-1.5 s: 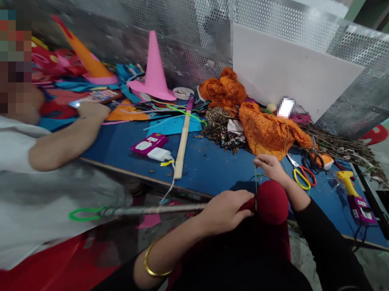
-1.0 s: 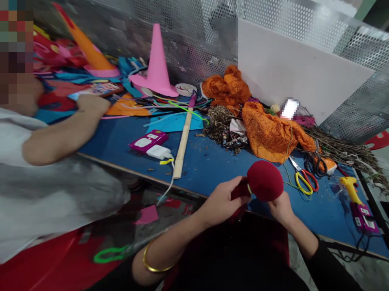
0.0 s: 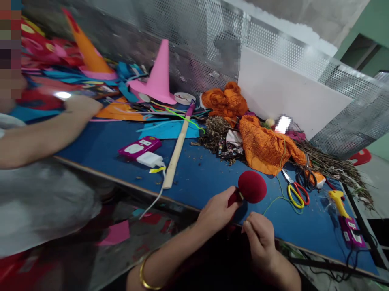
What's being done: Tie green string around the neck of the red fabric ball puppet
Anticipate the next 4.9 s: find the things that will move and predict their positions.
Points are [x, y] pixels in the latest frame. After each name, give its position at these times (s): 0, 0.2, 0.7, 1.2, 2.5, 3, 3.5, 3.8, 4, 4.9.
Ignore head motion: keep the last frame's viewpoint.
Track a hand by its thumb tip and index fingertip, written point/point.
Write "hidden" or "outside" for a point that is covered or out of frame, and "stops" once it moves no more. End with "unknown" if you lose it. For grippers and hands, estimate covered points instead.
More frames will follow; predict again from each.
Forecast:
red fabric ball puppet: [252, 187] [248, 182] [259, 210] [253, 192] [249, 192] [250, 194] [263, 221] [261, 211] [254, 197] [246, 184]
long stick with green loop: [120, 268] [135, 255] [87, 247] outside hidden [109, 290] [105, 243] [130, 238] [122, 256] hidden
green string: [272, 202] [272, 200] [248, 198] [279, 194] [273, 208] [279, 206] [251, 201] [244, 210] [250, 211] [282, 216]
left hand: [239, 201]/[240, 199] [234, 198]/[236, 195] [238, 221]/[240, 219] [238, 212]/[241, 200] [239, 210]/[241, 201] [236, 209]/[237, 206] [241, 231]/[243, 227] [239, 225]/[241, 222] [237, 214]/[241, 206] [241, 204]/[242, 196]
right hand: [247, 223]/[245, 238] [252, 235]/[248, 245] [254, 181]/[253, 192] [249, 192]/[246, 194] [252, 215]/[248, 232] [262, 230]/[259, 239] [251, 184]/[255, 193] [244, 187]/[249, 195] unknown

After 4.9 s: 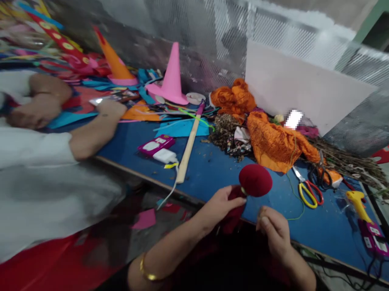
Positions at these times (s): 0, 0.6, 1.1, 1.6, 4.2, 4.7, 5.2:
red fabric ball puppet: [255, 180] [250, 150] [251, 166] [227, 162] [288, 155] [284, 153] [289, 159]
green string: [293, 217] [265, 181] [269, 193] [272, 194] [292, 181] [278, 182] [281, 184]
left hand: [249, 201]/[250, 193] [245, 173]/[245, 159] [242, 188]/[244, 174] [223, 181]/[224, 169] [272, 163]/[274, 161] [269, 160]/[271, 159] [274, 166]/[275, 162]
right hand: [263, 218]/[259, 235] [299, 174]/[299, 167] [218, 240]/[213, 237] unknown

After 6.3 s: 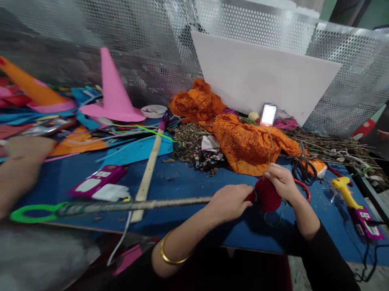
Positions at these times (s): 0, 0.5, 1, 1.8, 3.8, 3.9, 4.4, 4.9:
red fabric ball puppet: [267, 195] [267, 215] [240, 182] [243, 181] [235, 187] [224, 182] [233, 182] [237, 184]
long stick with green loop: [128, 206] [120, 215] hidden hidden hidden hidden hidden hidden
green string: [272, 222] [253, 197] [252, 204] [249, 220] [274, 193] [272, 191] [239, 211] [246, 217]
left hand: [251, 202]/[250, 200] [242, 225]/[246, 218] [228, 204]/[231, 196] [236, 200]/[237, 194] [223, 212]/[227, 197] [216, 206]/[221, 192] [230, 203]/[232, 195] [229, 204]/[230, 197]
right hand: [264, 173]/[269, 184] [251, 181]/[253, 190] unknown

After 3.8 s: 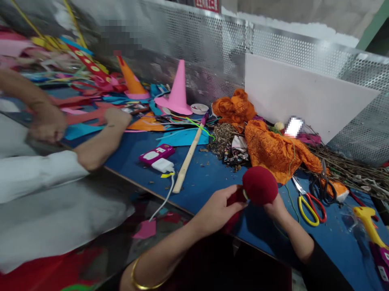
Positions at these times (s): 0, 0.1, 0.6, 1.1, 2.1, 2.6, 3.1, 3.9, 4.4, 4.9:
red fabric ball puppet: [260, 185] [252, 178] [256, 181] [259, 184] [267, 209] [275, 238] [266, 189] [259, 183] [262, 187] [260, 191]
long stick with green loop: hidden hidden hidden hidden [126, 230] [171, 207] hidden hidden hidden [109, 269]
green string: [291, 202] [290, 199] [263, 206] [266, 214] [275, 198] [266, 214] [269, 215] [263, 205] [260, 209] [260, 203]
left hand: [249, 203]/[252, 192] [244, 196]/[247, 187] [252, 199]/[253, 193] [249, 200]/[250, 194] [249, 218]/[250, 217] [251, 245]/[257, 238] [255, 208]/[258, 196] [255, 202]/[255, 198] [251, 204]/[252, 200] [245, 209]/[247, 206]
right hand: [255, 194]/[253, 195] [254, 197]/[255, 206] [268, 207]/[261, 223] [261, 196]/[261, 213] [280, 197]/[272, 207] [268, 187]/[275, 195] [263, 190]/[264, 201] [269, 202]/[266, 221] [263, 198]/[262, 214] [265, 206]/[257, 220]

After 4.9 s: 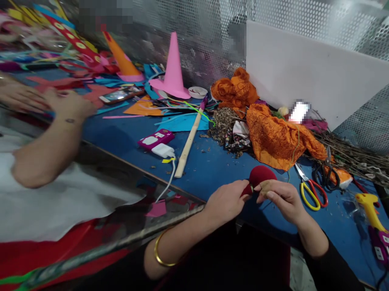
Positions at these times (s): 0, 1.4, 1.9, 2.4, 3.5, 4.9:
red fabric ball puppet: [262, 177] [268, 193] [249, 164] [259, 174] [258, 182] [258, 177]
green string: [263, 188] hidden [259, 190] [266, 192] [270, 184] [281, 173]
left hand: [247, 194]/[249, 192] [252, 208]/[256, 200] [244, 184]/[246, 175] [255, 190]/[255, 183] [247, 196]/[249, 189] [249, 196]/[251, 188]

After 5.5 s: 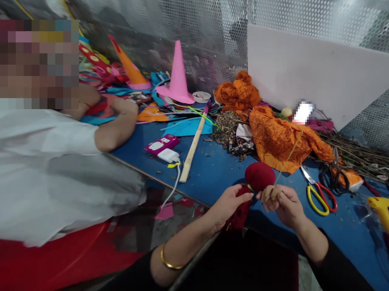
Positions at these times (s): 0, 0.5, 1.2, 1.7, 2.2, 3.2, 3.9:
red fabric ball puppet: [260, 176] [262, 181] [264, 187] [288, 232] [267, 187] [263, 174] [248, 160]
long stick with green loop: [198, 259] [169, 255] [126, 250] [172, 206] [129, 272] hidden hidden
green string: [274, 186] [279, 180] [273, 197] [269, 207] [274, 193] [282, 167] [283, 171]
right hand: [277, 194]/[273, 209] [268, 192]/[267, 207] [280, 204]/[272, 216] [269, 190]/[266, 197] unknown

